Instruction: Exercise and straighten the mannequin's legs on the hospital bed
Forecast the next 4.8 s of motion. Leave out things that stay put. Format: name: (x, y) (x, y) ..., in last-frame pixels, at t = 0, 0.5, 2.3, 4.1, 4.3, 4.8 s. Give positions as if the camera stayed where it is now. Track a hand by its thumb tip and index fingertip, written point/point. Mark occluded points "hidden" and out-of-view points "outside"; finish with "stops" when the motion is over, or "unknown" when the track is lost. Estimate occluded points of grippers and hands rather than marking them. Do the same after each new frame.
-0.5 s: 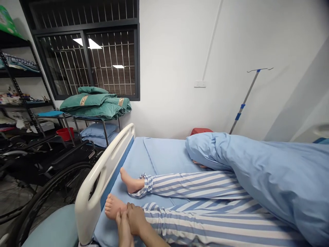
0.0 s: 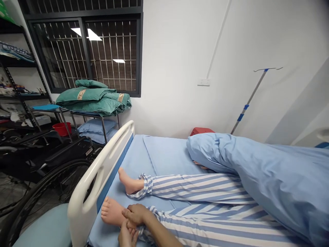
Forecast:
mannequin leg in striped pajamas: (182, 229) (186, 233) (190, 235) (195, 218) stops
mannequin leg in striped pajamas: (182, 187) (182, 187) (182, 187) (176, 184) stops
right hand: (123, 212)/(128, 215) (123, 215)/(128, 212) (130, 226)/(129, 212) (133, 195)/(133, 181) stops

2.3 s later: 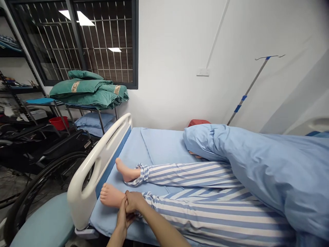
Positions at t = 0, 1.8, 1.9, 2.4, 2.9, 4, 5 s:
mannequin leg in striped pajamas: (181, 214) (186, 200) (186, 200) (186, 200) (186, 200) (186, 200) (182, 216)
left hand: (128, 197)/(133, 204) (122, 158)/(121, 160) (119, 159)/(119, 160) (119, 160)/(118, 162) (122, 159)/(123, 161) (122, 158)/(122, 160) (107, 183)/(109, 185)
right hand: (128, 209)/(127, 198) (130, 183)/(130, 170) (131, 183)/(130, 170) (129, 184)/(130, 171) (129, 184)/(130, 171) (129, 185)/(130, 172) (118, 213)/(122, 197)

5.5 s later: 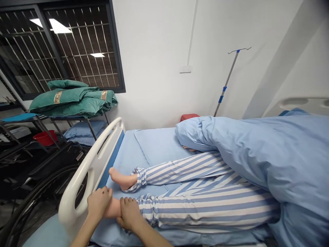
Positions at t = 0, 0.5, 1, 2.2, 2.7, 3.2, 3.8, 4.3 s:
left hand: (108, 189)/(105, 193) (105, 196)/(104, 200) (112, 190)/(109, 191) (111, 179)/(109, 186) (118, 177)/(120, 178) (119, 178)/(114, 185) (120, 176)/(118, 180) (116, 181)/(116, 181)
right hand: (119, 220)/(122, 203) (119, 223)/(122, 205) (119, 221)/(122, 204) (122, 197)/(122, 188) (119, 191)/(121, 175) stops

